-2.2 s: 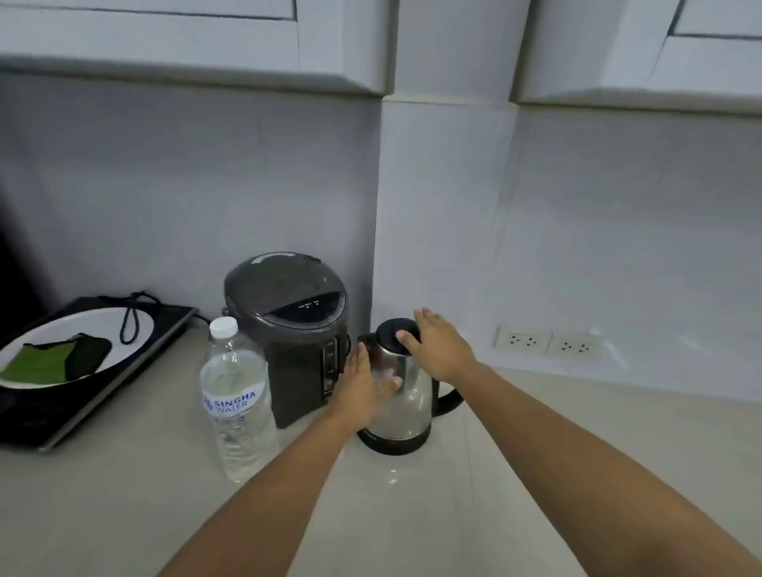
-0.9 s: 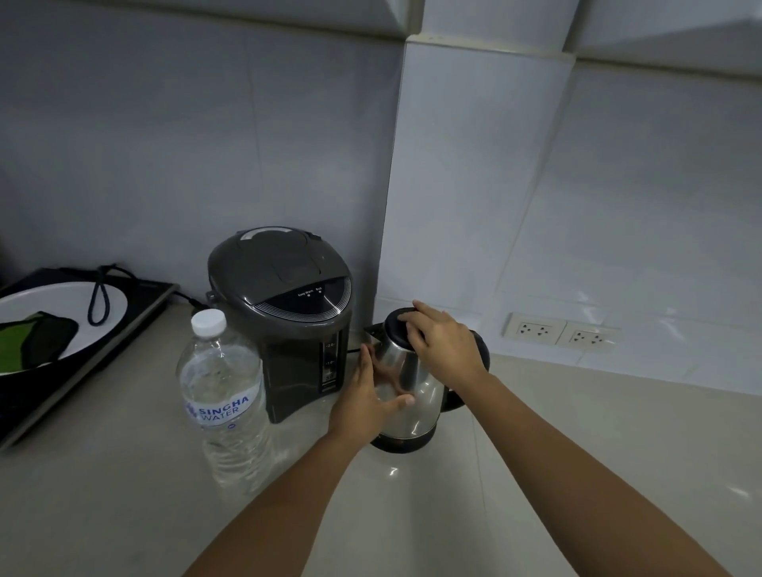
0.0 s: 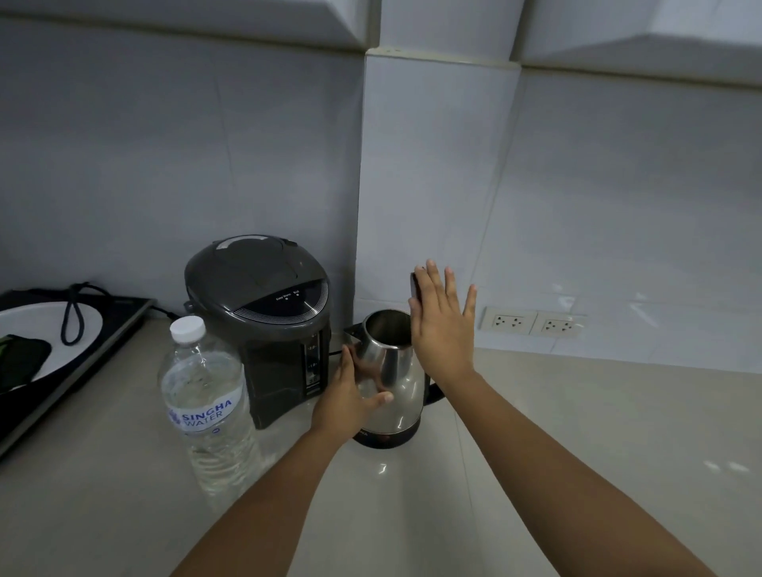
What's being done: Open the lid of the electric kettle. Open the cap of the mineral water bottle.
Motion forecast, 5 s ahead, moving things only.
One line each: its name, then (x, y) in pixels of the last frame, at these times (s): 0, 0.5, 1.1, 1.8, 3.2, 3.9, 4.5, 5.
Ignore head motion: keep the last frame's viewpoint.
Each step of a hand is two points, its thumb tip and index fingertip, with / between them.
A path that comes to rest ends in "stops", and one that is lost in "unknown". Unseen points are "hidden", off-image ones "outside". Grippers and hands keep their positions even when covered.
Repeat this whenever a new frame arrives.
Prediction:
stainless steel electric kettle: (391, 378) (391, 379) (389, 377) (393, 367) (392, 472) (372, 482) stops
left hand: (392, 393)/(344, 342) (390, 394)/(342, 342) (391, 398)/(347, 337) (395, 392)/(353, 330) (395, 508)/(329, 432) (275, 491)/(260, 453) (199, 428)/(156, 397) (215, 436)/(184, 385)
right hand: (414, 296)/(420, 269) (460, 313)/(494, 295) (422, 353)/(462, 327) (432, 341)/(475, 315) (432, 448)/(480, 406) (381, 472)/(407, 413) (200, 350)/(231, 313) (157, 334)/(189, 323)

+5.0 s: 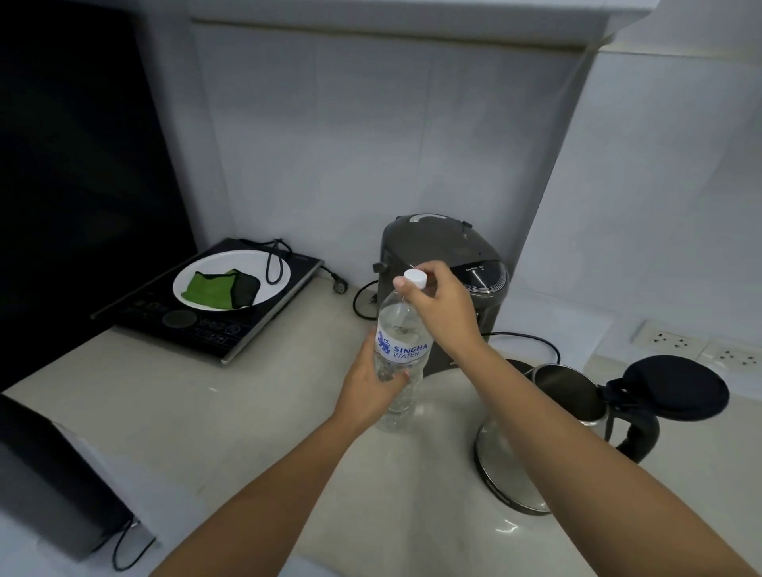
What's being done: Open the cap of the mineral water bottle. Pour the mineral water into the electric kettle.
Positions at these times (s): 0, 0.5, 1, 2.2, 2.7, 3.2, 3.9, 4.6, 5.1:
clear Singha water bottle: (401, 353) (401, 352) (402, 352) (402, 346) (402, 348) (403, 349) (413, 385) (629, 523) (694, 544)
white bottle cap: (414, 280) (414, 277) (419, 276) (443, 370) (416, 445) hidden hidden hidden (425, 456)
left hand: (412, 370)/(392, 325) (414, 369)/(389, 330) (415, 371)/(390, 334) (411, 372)/(384, 338) (409, 374)/(384, 339) (420, 329)/(383, 282) (438, 323)/(434, 307) (669, 441)/(618, 374) (563, 442)/(499, 383)
right hand: (395, 278)/(411, 276) (407, 277)/(403, 278) (407, 280)/(412, 288) (433, 371)/(444, 360) (411, 455)/(414, 439) (372, 388)/(416, 359) (383, 407)/(421, 396) (591, 554)/(652, 542) (675, 576)/(719, 518)

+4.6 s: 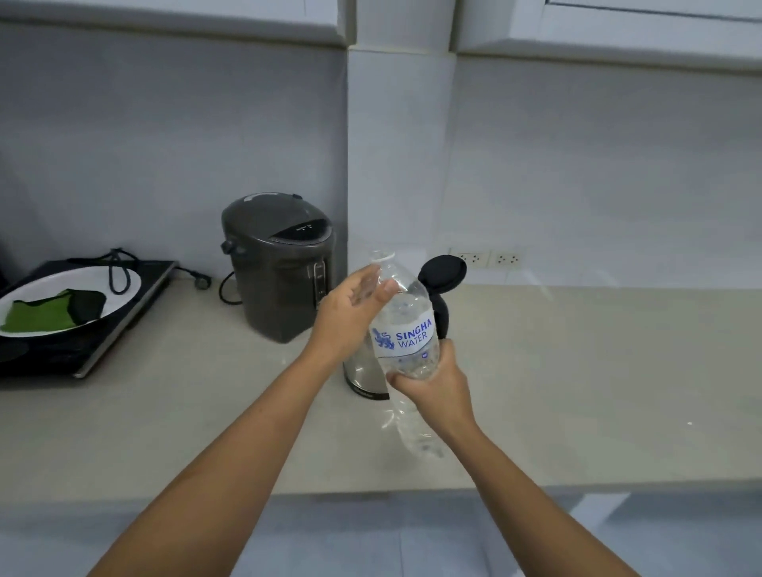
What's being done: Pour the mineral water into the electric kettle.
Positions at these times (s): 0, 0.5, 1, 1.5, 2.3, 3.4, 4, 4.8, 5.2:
stainless steel electric kettle: (369, 360) (369, 360) (383, 342) stops
clear Singha water bottle: (408, 351) (455, 357) (468, 359) (470, 356) (472, 351) (473, 346) (473, 344) (473, 347) (469, 362)
left hand: (394, 282)/(379, 261) (379, 327)/(336, 306) (389, 341)/(349, 315) stops
right hand: (388, 375)/(419, 356) (441, 373)/(460, 335) (456, 372)/(470, 326) (465, 366)/(473, 316) (472, 364)/(474, 316) (477, 359)/(477, 316) (475, 360)/(477, 316) (474, 364)/(477, 318) (463, 378)/(474, 330)

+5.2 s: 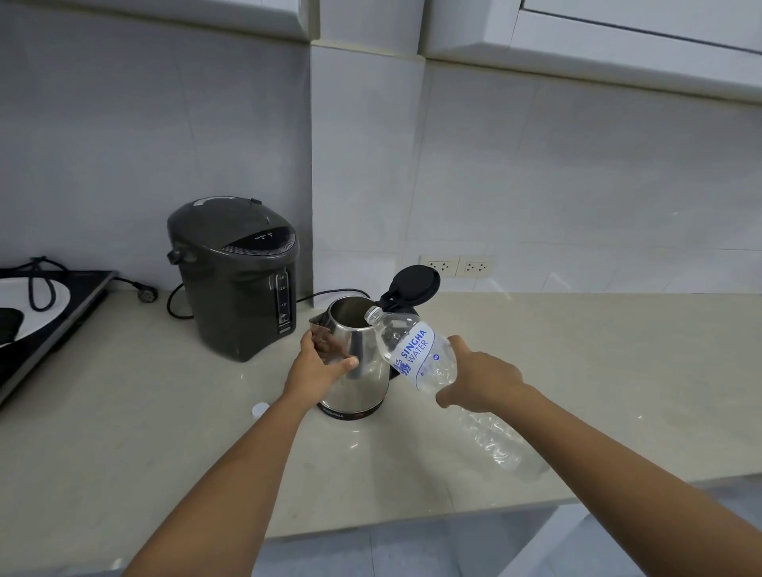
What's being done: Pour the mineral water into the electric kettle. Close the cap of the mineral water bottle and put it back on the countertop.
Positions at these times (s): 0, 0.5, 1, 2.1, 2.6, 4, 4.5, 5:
clear Singha water bottle: (445, 381) (424, 400) (363, 398) (212, 331) (212, 326) (210, 328) (208, 329) (212, 323)
white bottle cap: (260, 410) hidden hidden (157, 265) (196, 248) (194, 250) stops
left hand: (357, 361)/(319, 331) (293, 425)/(285, 377) (242, 432)/(252, 419) (163, 269)/(162, 253) (201, 255)/(212, 241) (211, 252)/(200, 246) (197, 254)/(204, 243) (247, 308)/(241, 282)
right hand: (441, 399)/(450, 346) (407, 417)/(431, 373) (346, 424)/(374, 373) (181, 364)/(224, 313) (182, 338)/(216, 300) (182, 342)/(214, 301) (179, 347)/(211, 300) (312, 320)/(321, 295)

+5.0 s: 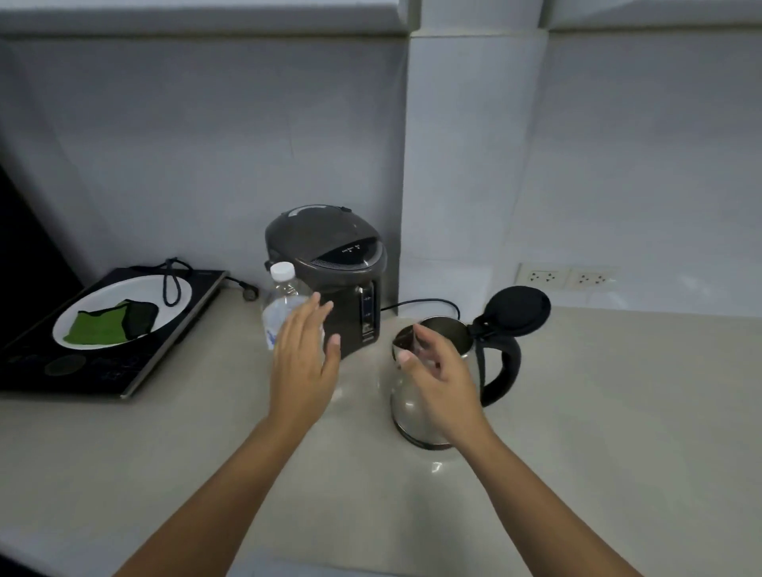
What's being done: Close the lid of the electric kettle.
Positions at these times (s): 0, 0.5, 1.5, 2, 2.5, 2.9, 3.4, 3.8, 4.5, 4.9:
stainless steel electric kettle: (433, 383) (455, 387) (455, 386) (452, 385) (449, 387) (448, 382) (445, 384) (446, 384) (448, 310) (439, 307)
left hand: (333, 335)/(329, 305) (471, 387)/(388, 336) (468, 384)/(403, 342) (463, 387)/(405, 343) (462, 389)/(410, 349) (461, 387)/(411, 342) (458, 391)/(406, 346) (456, 392)/(407, 348) (457, 308)/(427, 288) (447, 296)/(401, 279)
right hand: (400, 353)/(410, 323) (520, 342)/(542, 313) (502, 300)/(485, 294) (475, 307)/(462, 291) (450, 329)/(439, 316) (451, 338)/(443, 323) (439, 349)/(450, 310) (481, 362)/(508, 328) (480, 280)/(505, 254) (466, 276)/(484, 255)

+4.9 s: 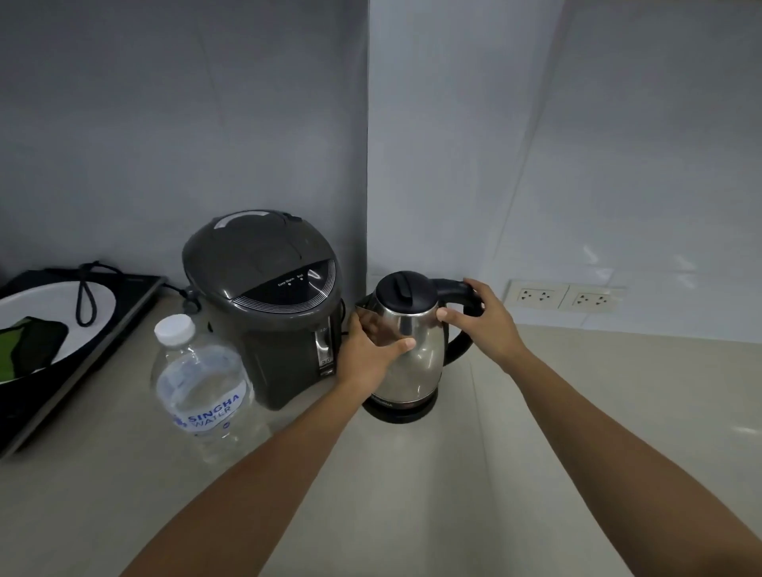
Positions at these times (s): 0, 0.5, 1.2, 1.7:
left hand: (414, 337)/(360, 307) (418, 344)/(374, 315) (410, 343)/(370, 303) (409, 344)/(368, 305)
right hand: (439, 310)/(464, 279) (444, 314)/(466, 287) (486, 294)/(475, 309) (475, 288)/(476, 308)

